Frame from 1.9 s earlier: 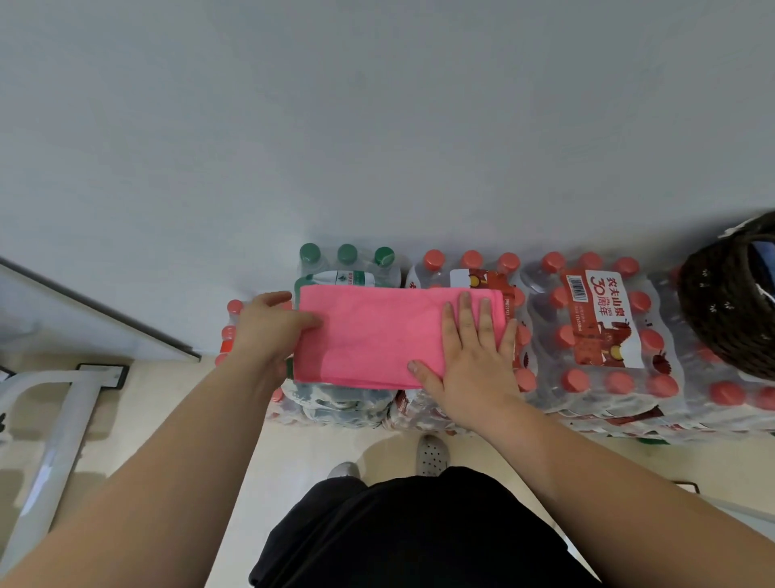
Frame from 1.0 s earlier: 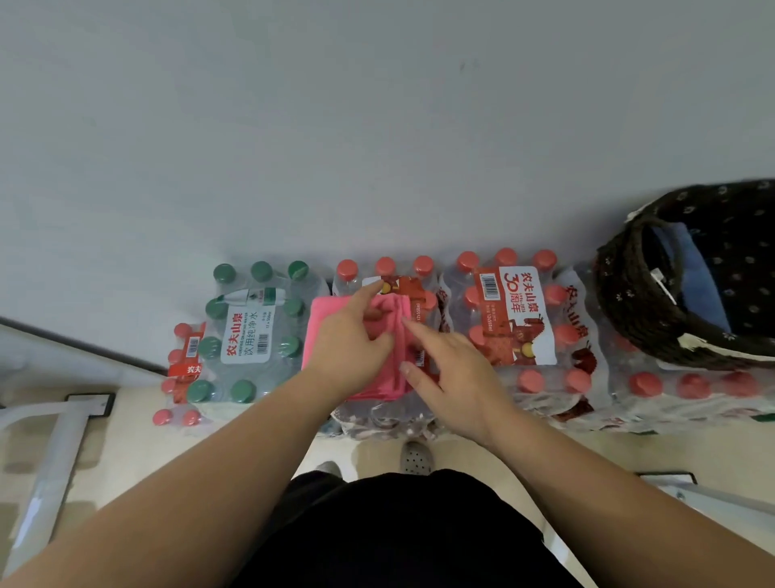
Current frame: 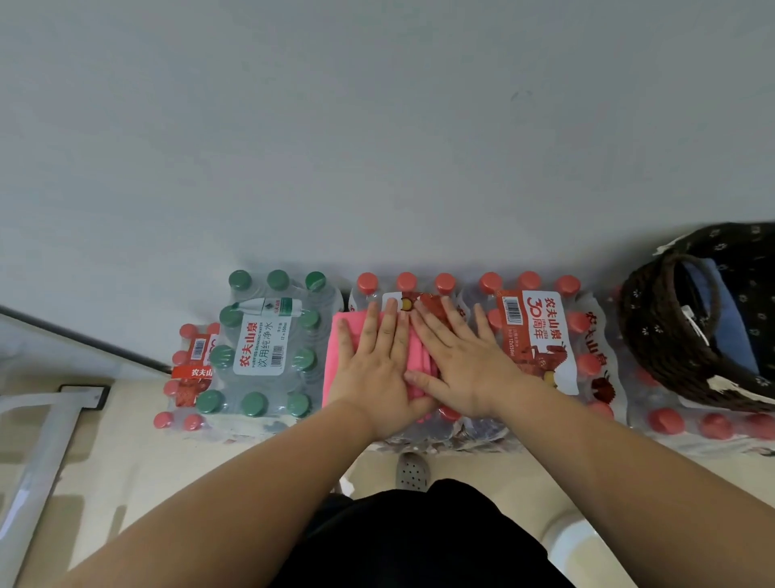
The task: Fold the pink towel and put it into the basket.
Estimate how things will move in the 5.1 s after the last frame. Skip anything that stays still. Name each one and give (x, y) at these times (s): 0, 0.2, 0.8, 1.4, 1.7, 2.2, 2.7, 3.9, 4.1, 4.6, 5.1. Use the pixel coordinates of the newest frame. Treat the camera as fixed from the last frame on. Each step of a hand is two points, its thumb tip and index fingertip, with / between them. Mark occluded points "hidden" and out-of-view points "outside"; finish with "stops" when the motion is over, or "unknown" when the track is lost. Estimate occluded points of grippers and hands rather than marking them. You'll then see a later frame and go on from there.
pink towel: (380, 358) (383, 363) (389, 367) (413, 346) (413, 348) (409, 351) (415, 329) (409, 333) (411, 334) (434, 333) (508, 326)
left hand: (442, 387)/(403, 310) (421, 383)/(378, 309) (374, 389)/(340, 356) (413, 366)/(388, 286) (411, 383)/(389, 294) (388, 336)/(377, 312) (391, 328)/(389, 299) (404, 332)/(392, 284) (407, 331)/(394, 285) (417, 341)/(413, 324) (488, 328)/(499, 253)
right hand: (406, 370)/(413, 309) (410, 357)/(420, 302) (418, 336)/(408, 326) (426, 348)/(434, 290) (434, 358)/(435, 280) (429, 345)/(427, 303) (432, 338)/(429, 301) (416, 334)/(423, 287) (414, 336)/(422, 285) (431, 351)/(446, 319) (540, 311)/(578, 225)

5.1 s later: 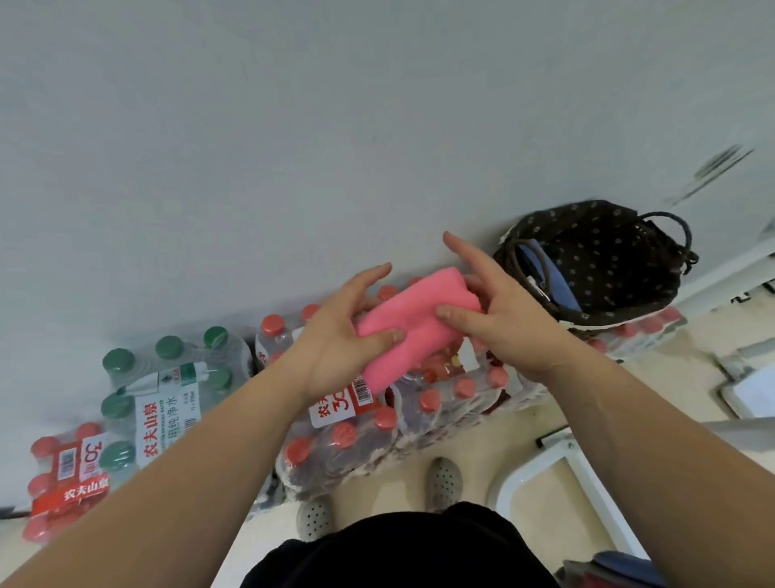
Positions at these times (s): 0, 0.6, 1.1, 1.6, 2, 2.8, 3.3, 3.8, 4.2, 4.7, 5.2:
pink towel: (418, 325) (635, 255) (579, 279) (578, 275) (576, 278) (567, 280) (564, 280) (573, 273) stops
left hand: (402, 332)/(394, 267) (632, 288)/(641, 253) (593, 283)/(576, 283) (593, 290)/(582, 283) (589, 281)/(573, 257) (568, 310)/(540, 245) (572, 309)/(541, 242) (590, 280)/(574, 224) (566, 385)/(565, 318) outside/(706, 532) outside
right hand: (439, 306)/(447, 232) (635, 220)/(647, 211) (570, 253)/(561, 244) (564, 256)/(555, 225) (578, 280)/(564, 235) (582, 309)/(550, 253) (580, 308)/(546, 253) (592, 278)/(588, 232) (604, 389)/(620, 340) outside outside

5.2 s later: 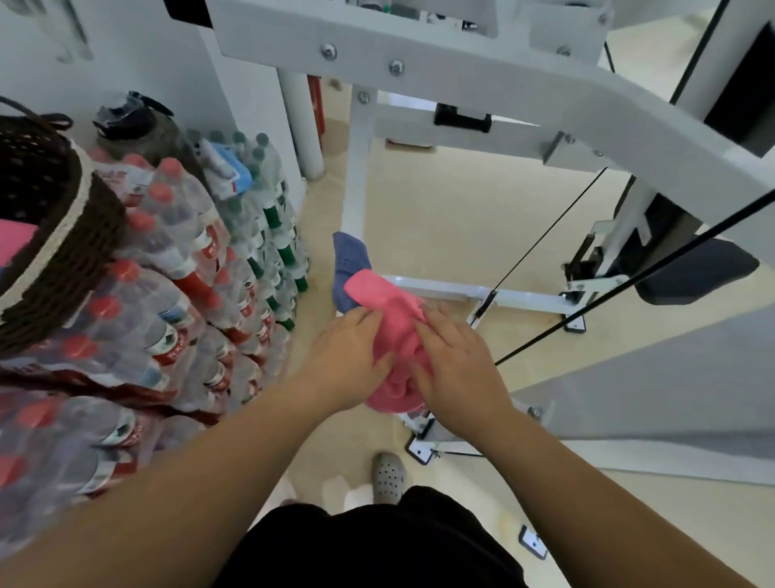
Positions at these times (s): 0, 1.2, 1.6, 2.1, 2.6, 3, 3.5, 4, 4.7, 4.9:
pink towel: (395, 343) (351, 375) (368, 370) (351, 344) (149, 483) outside outside outside outside outside
left hand: (393, 354)/(380, 311) (337, 353)/(343, 356) (341, 354)/(353, 352) (278, 306)/(295, 296) outside outside outside outside outside outside
right hand: (414, 365)/(418, 326) (384, 361)/(381, 349) (422, 361)/(398, 347) (404, 332)/(429, 334) (144, 515)/(187, 467) (94, 508)/(92, 507) outside outside outside outside

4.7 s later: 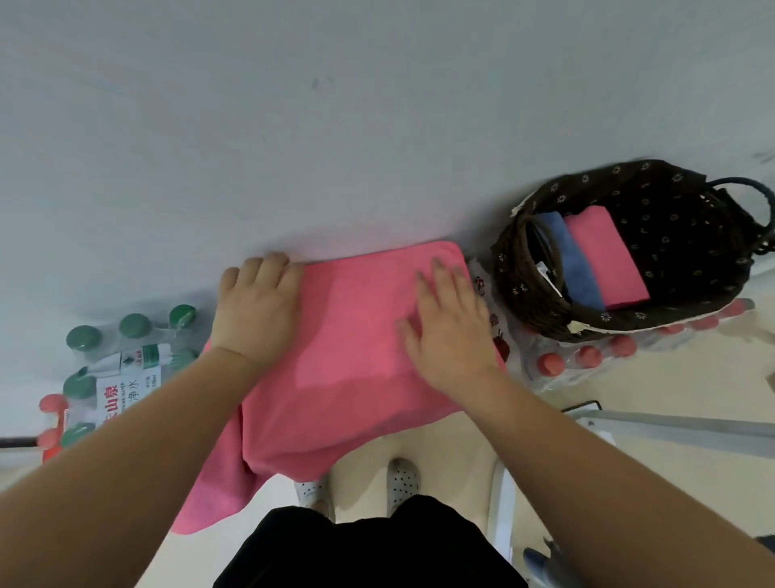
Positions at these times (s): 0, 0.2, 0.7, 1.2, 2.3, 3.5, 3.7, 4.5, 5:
pink towel: (351, 358) (355, 360) (348, 367) (307, 373) (306, 358) (235, 379) (237, 375) (228, 393) (196, 406)
left hand: (281, 300)/(286, 277) (265, 368)/(250, 334) (196, 438)/(180, 448) (177, 399)/(151, 407) (153, 463)/(136, 472) (60, 439)/(62, 451) (29, 425)/(1, 462) (30, 471)/(31, 484) (33, 494)/(20, 503)
right hand: (400, 319)/(420, 274) (393, 349)/(415, 296) (343, 378)/(350, 312) (324, 399)/(326, 334) (172, 407)/(164, 375) (35, 306)/(48, 314) (52, 333)/(74, 326) (37, 419)/(71, 397) (19, 358)/(33, 367)

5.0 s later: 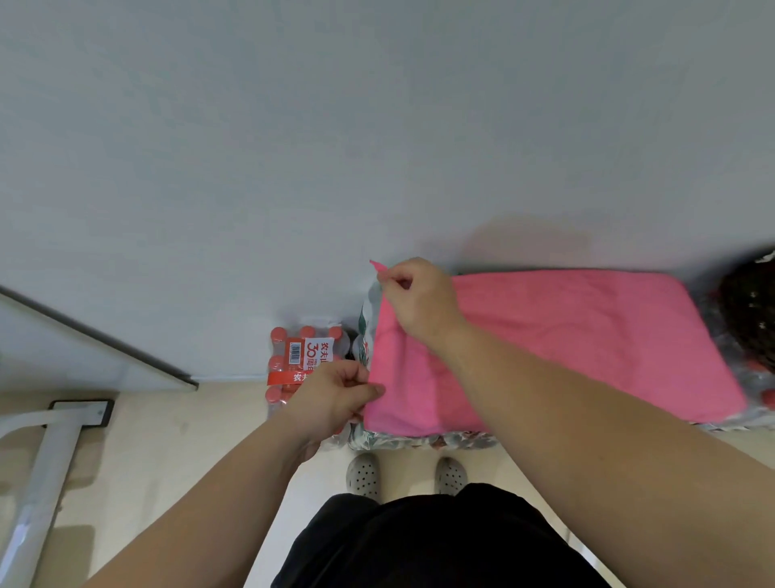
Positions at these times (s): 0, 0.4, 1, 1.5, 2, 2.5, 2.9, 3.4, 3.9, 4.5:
pink towel: (551, 348) (543, 349) (543, 348) (584, 353) (634, 350) (632, 351) (630, 350) (647, 354) (625, 361) (623, 354)
left hand: (381, 390)/(373, 394) (377, 388)/(369, 390) (382, 416)/(380, 414) (473, 420)/(478, 408) (642, 406)/(651, 401) (653, 396)/(654, 394) (707, 402)/(705, 394) (588, 372)/(595, 379) (574, 394)/(561, 408) (562, 399)/(557, 417)
right hand: (386, 282)/(386, 292) (384, 270)/(392, 265) (402, 255)/(404, 263) (448, 258)/(446, 249) (580, 267)/(579, 257) (621, 288)/(610, 264) (673, 294)/(655, 277) (599, 298)/(586, 292) (570, 269)/(562, 264) (553, 257)/(549, 264)

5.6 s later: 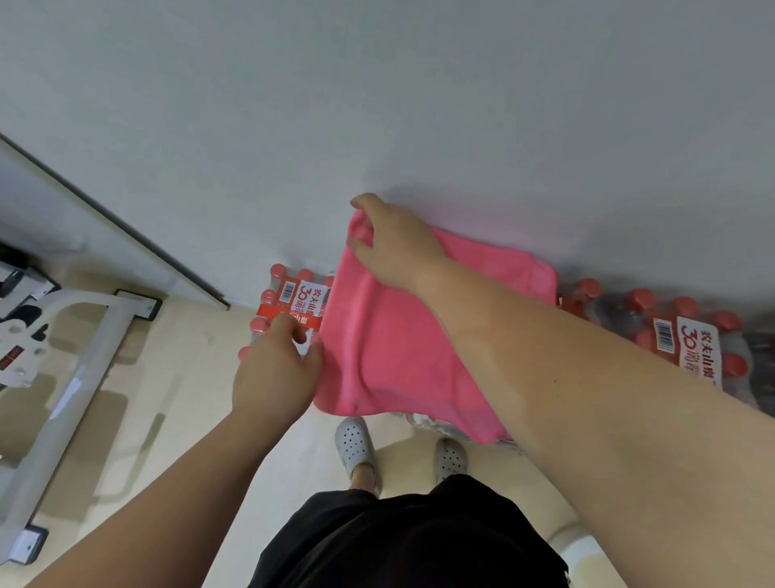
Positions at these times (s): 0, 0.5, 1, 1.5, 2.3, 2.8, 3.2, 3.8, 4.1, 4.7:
pink towel: (418, 333) (431, 326) (449, 329) (442, 331) (459, 335) (458, 338) (443, 331) (447, 325) (471, 342) (473, 346)
left hand: (315, 336)/(303, 343) (494, 385)/(467, 391) (509, 408)/(496, 414) (490, 404)/(494, 417) (548, 405)/(528, 423) (438, 281)/(416, 258) (394, 236)/(377, 217) (372, 231)/(396, 212) (375, 227)/(379, 231) (384, 196)/(392, 202)
right hand: (355, 240)/(357, 209) (529, 285)/(524, 288) (522, 306)/(513, 274) (522, 310)/(516, 273) (552, 308)/(551, 274) (557, 261)/(552, 278) (537, 266)/(539, 265) (575, 270)/(576, 260) (647, 272)/(654, 276) (638, 277)/(626, 264)

